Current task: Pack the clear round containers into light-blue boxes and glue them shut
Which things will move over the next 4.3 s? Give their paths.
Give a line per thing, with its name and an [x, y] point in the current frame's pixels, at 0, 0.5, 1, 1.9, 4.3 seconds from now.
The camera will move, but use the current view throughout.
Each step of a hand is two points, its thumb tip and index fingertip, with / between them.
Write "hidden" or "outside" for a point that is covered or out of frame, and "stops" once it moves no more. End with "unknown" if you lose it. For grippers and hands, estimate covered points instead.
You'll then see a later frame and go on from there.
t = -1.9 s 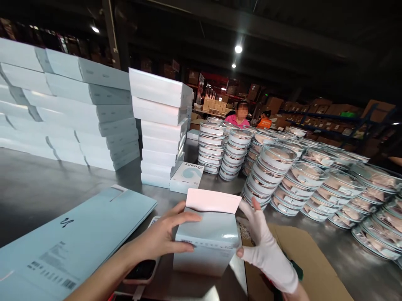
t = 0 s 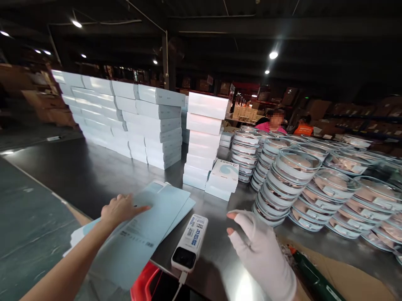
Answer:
light-blue box: [132, 230] [219, 250] [260, 271] [269, 267] [257, 269]
left hand: [148, 196]/[135, 201] [184, 233]/[192, 228] outside/[249, 226] [254, 232]/[255, 214] [236, 263]/[241, 233]
right hand: [235, 225]/[229, 215] [254, 263]/[260, 245] unknown

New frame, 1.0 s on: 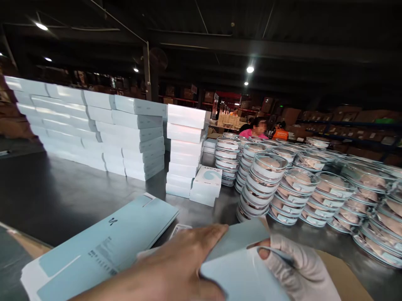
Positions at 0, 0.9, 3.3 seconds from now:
light-blue box: [236, 263] [241, 257] [233, 262]
left hand: [216, 296]/[226, 224] [227, 228]/[230, 212] [213, 261]/[219, 232]

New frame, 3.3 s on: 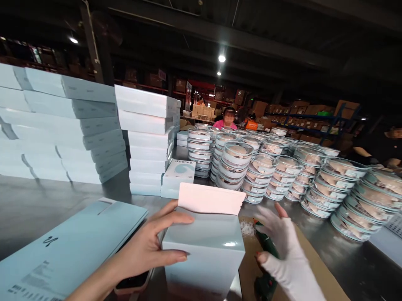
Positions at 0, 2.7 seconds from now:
light-blue box: [204, 247] [210, 256]
clear round container: [238, 152] [237, 211]
left hand: [184, 250]/[190, 222] [185, 273]/[196, 229]
right hand: [261, 250]/[272, 212] [259, 197]/[247, 202]

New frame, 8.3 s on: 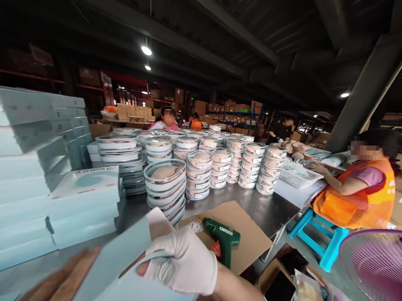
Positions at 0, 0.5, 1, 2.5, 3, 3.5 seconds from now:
light-blue box: [129, 268] [112, 257] [119, 269] [137, 257] [128, 266] [110, 280]
green hot glue gun: [222, 237] [222, 237] [222, 237] hidden hidden [197, 245]
right hand: [116, 293]/[146, 282] [154, 240]/[165, 198] [160, 224]/[179, 193] unknown

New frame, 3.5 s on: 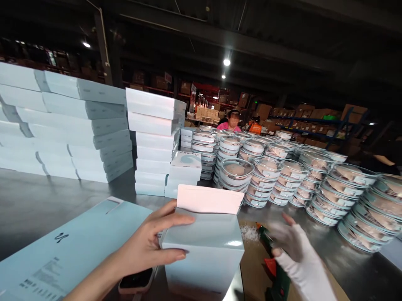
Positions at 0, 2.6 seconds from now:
light-blue box: [204, 247] [214, 262]
clear round container: [236, 170] [247, 215]
left hand: [184, 249]/[194, 222] [191, 265]/[204, 228]
right hand: [274, 250]/[283, 220] [270, 189]/[262, 195]

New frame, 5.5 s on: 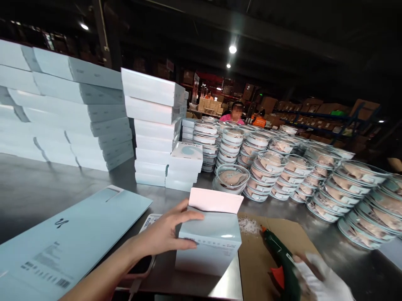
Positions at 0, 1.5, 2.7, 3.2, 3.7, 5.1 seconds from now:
light-blue box: [209, 238] hidden [188, 146] stops
light-blue box: [69, 238] [69, 238] [176, 245] [217, 217] [216, 236] [223, 231]
green hot glue gun: [283, 263] [308, 286] [308, 286] [308, 286] [308, 286] hidden
left hand: [193, 247]/[205, 221] [143, 181]/[141, 166] [177, 243]/[180, 197] [201, 221]/[202, 197] [202, 217]/[205, 198] [221, 240]/[223, 211]

